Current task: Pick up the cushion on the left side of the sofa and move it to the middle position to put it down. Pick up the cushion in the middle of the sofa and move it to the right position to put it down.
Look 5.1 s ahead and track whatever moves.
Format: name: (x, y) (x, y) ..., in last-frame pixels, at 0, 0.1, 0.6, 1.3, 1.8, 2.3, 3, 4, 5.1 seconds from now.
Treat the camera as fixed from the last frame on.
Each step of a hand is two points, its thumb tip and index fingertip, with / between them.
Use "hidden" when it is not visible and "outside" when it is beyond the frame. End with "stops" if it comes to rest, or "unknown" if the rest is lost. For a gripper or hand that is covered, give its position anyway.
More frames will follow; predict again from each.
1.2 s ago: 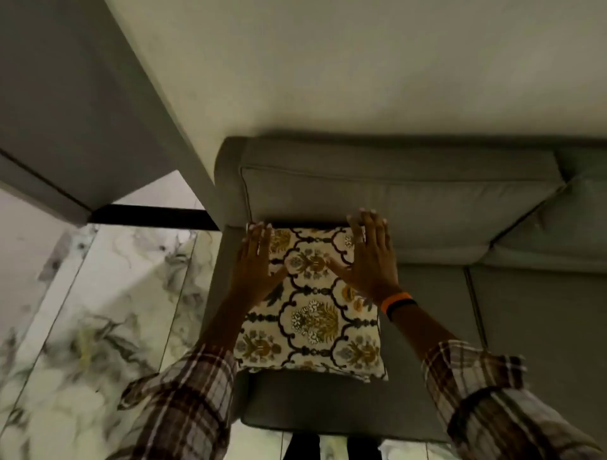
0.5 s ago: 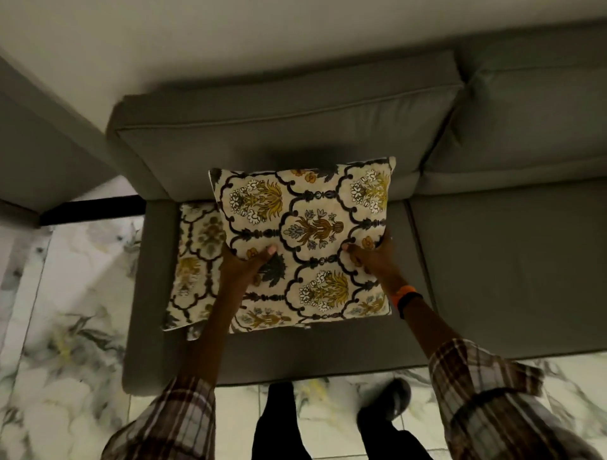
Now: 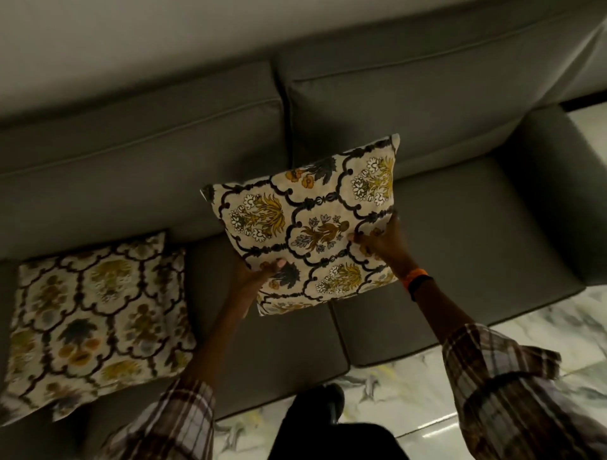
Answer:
floral patterned cushion: (311, 230) (337, 215) (446, 171) (459, 165) (477, 177) stops
floral patterned cushion: (87, 321) (87, 321) (87, 321) (87, 321) (87, 321) (87, 321) (141, 311) (305, 203) (316, 203)
floral patterned cushion: (176, 308) (176, 308) (176, 308) (176, 308) (176, 308) (176, 308) (176, 308) (176, 308) (120, 328)
left hand: (284, 264)/(257, 237) (312, 253)/(299, 224) (451, 195)/(444, 161) (499, 175)/(450, 158) (423, 225)/(397, 202) (208, 284)/(177, 262) (49, 315)/(42, 316) (300, 238)/(279, 220) (71, 325)/(42, 323)
right hand: (345, 236)/(376, 211) (377, 221)/(402, 202) (507, 176)/(531, 147) (532, 159)/(550, 138) (437, 213)/(457, 189) (211, 270)/(231, 236) (104, 302)/(131, 284) (347, 223)/(351, 196) (131, 307)/(174, 284)

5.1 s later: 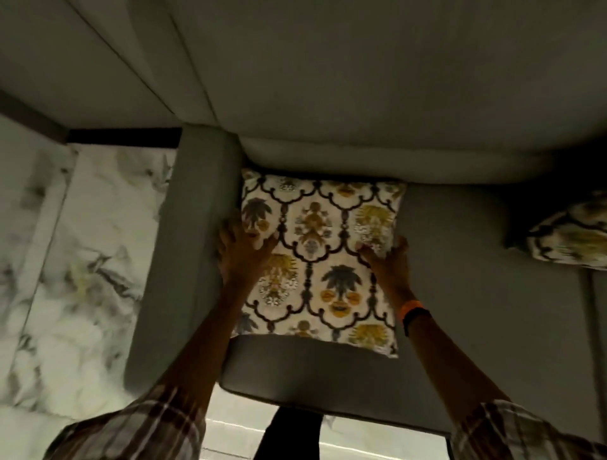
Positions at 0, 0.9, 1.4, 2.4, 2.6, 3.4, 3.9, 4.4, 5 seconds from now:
floral patterned cushion: (318, 261) (323, 175) (316, 169) (307, 191) (307, 191) (307, 191) hidden hidden hidden
left hand: (277, 234)/(235, 217) (283, 223)/(241, 175) (293, 223)/(251, 182) (518, 270)/(530, 232) outside outside outside outside outside
right hand: (352, 241)/(392, 230) (351, 215)/(387, 180) (349, 216)/(402, 180) (519, 263)/(546, 230) outside outside outside outside outside

